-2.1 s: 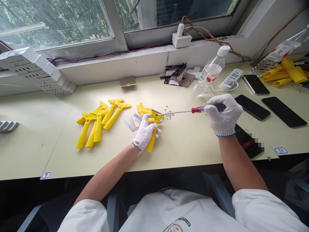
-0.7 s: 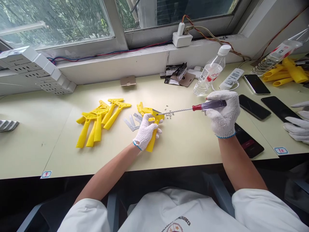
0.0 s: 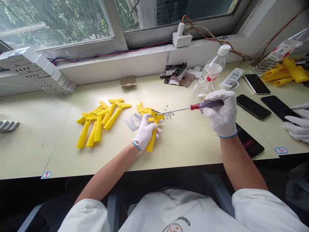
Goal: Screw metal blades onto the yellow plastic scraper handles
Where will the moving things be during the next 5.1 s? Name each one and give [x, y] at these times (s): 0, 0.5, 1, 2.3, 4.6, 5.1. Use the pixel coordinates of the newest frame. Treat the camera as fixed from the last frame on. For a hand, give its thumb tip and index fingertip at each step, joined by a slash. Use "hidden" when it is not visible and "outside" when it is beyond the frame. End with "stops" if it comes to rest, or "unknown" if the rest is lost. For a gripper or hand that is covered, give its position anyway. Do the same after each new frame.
right hand: [201, 109]/[210, 101] [203, 109]/[210, 99] [204, 108]/[208, 100] [201, 109]/[207, 101] [200, 110]/[204, 105] [202, 105]/[206, 105]

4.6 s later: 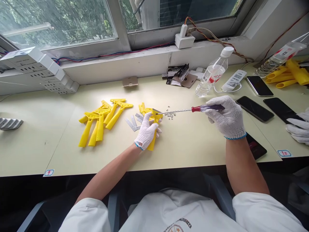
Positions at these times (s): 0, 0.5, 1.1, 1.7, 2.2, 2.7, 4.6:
screwdriver with red and purple handle: [195, 110] [196, 109] [193, 110] [203, 108] [199, 120] [188, 118] [189, 115]
yellow scraper with metal blade: [154, 133] [154, 132] [153, 132] [157, 126] [161, 122] [159, 117] [149, 88]
yellow plastic scraper handle: [117, 115] [117, 115] [117, 115] [117, 115] [117, 115] [117, 115] [120, 109]
left hand: [159, 126]/[156, 115] [159, 126]/[157, 115] [158, 126]/[155, 115] [161, 127]/[159, 114] [164, 129]/[159, 113] [155, 122]/[158, 115] [117, 100]/[117, 103]
right hand: [202, 111]/[206, 106] [204, 106]/[208, 106] [200, 111]/[204, 108] [206, 105]/[202, 105] [191, 104]/[195, 117] [185, 115]/[189, 119] [151, 146]/[146, 131]

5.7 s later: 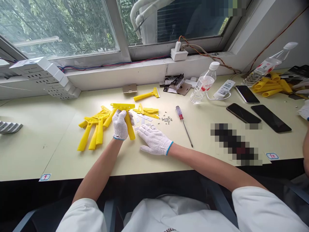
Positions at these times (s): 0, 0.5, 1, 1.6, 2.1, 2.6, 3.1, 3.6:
yellow plastic scraper handle: [127, 119] [130, 121] [136, 125] [151, 139] [151, 140] stops
flat metal blade: hidden [142, 137] [148, 137] [163, 121] [160, 124] stops
left hand: [126, 111]/[126, 112] [130, 112]/[130, 113] [139, 116]/[138, 114] [159, 131]/[158, 133] stops
right hand: [140, 147]/[137, 131] [148, 137]/[147, 134] [154, 135]/[150, 135] [162, 124]/[166, 126] [163, 127]/[163, 128] [162, 128]/[164, 130] [163, 128]/[164, 130] [162, 129]/[164, 132]

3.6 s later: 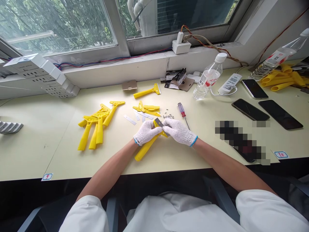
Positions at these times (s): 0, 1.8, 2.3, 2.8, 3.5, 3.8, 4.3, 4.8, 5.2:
flat metal blade: [160, 124] [170, 127] [170, 127] [170, 126] hidden hidden hidden [164, 117] [167, 118]
small yellow plastic clamp plate: hidden [151, 106] [162, 100] [177, 115] [169, 125] [168, 125] [167, 126] [165, 124] [168, 125]
left hand: [162, 129]/[159, 132] [161, 137]/[167, 126] [161, 137]/[167, 126] [161, 136]/[167, 126] [162, 137]/[165, 121] [162, 137]/[165, 122] [162, 137]/[163, 124] [162, 136]/[162, 124] [165, 136]/[160, 125]
right hand: [164, 128]/[165, 131] [156, 110]/[155, 108] [165, 102]/[164, 102] [174, 112]/[175, 114] [168, 120]/[166, 118] [167, 120]/[166, 120] [167, 120]/[165, 121] [167, 121]/[166, 120] [167, 121]/[169, 124]

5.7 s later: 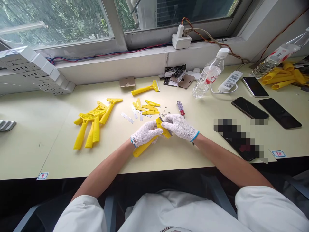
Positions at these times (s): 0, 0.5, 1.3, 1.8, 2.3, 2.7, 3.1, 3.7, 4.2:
yellow plastic scraper handle: [150, 140] [149, 140] [148, 136] [148, 136] [150, 143] [149, 144] [150, 143] [156, 135] [156, 134]
flat metal blade: [165, 124] [165, 126] [159, 119] [160, 120] hidden hidden hidden [172, 131] [170, 126]
small yellow plastic clamp plate: [164, 128] [163, 128] [158, 121] [159, 122] [160, 125] [164, 129] [164, 131] [167, 131] [167, 128]
left hand: [164, 131]/[165, 132] [163, 132]/[164, 133] [159, 125]/[157, 123] [159, 125]/[159, 124] [162, 133]/[162, 132] [163, 135]/[162, 135] [164, 137]/[166, 137] [158, 137]/[162, 122] [158, 135]/[163, 123]
right hand: [162, 124]/[164, 127] [163, 124]/[166, 128] [167, 120]/[170, 121] [169, 113]/[172, 121] [160, 125]/[161, 127] [162, 127]/[162, 120] [162, 127]/[161, 126] [165, 124]/[165, 123] [165, 117]/[170, 123]

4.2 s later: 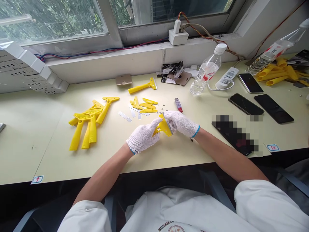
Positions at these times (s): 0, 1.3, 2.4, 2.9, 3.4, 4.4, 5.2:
yellow plastic scraper handle: [154, 133] [145, 133] [146, 133] [145, 131] [146, 131] [150, 141] [148, 140]
flat metal blade: [168, 124] [152, 112] [152, 112] [149, 110] [150, 110] [157, 119] [156, 119]
small yellow plastic clamp plate: [166, 126] [151, 115] [152, 116] [149, 114] [150, 115] [157, 123] [156, 123]
left hand: [157, 133]/[161, 121] [151, 127]/[152, 123] [153, 128]/[154, 126] [152, 125]/[152, 124] [152, 128]/[155, 128] [162, 132]/[159, 134] [161, 132]/[160, 136]
right hand: [163, 115]/[168, 121] [168, 115]/[167, 115] [167, 119]/[166, 120] [163, 120]/[161, 120] [163, 117]/[162, 117] [163, 124]/[161, 124] [163, 124]/[162, 125]

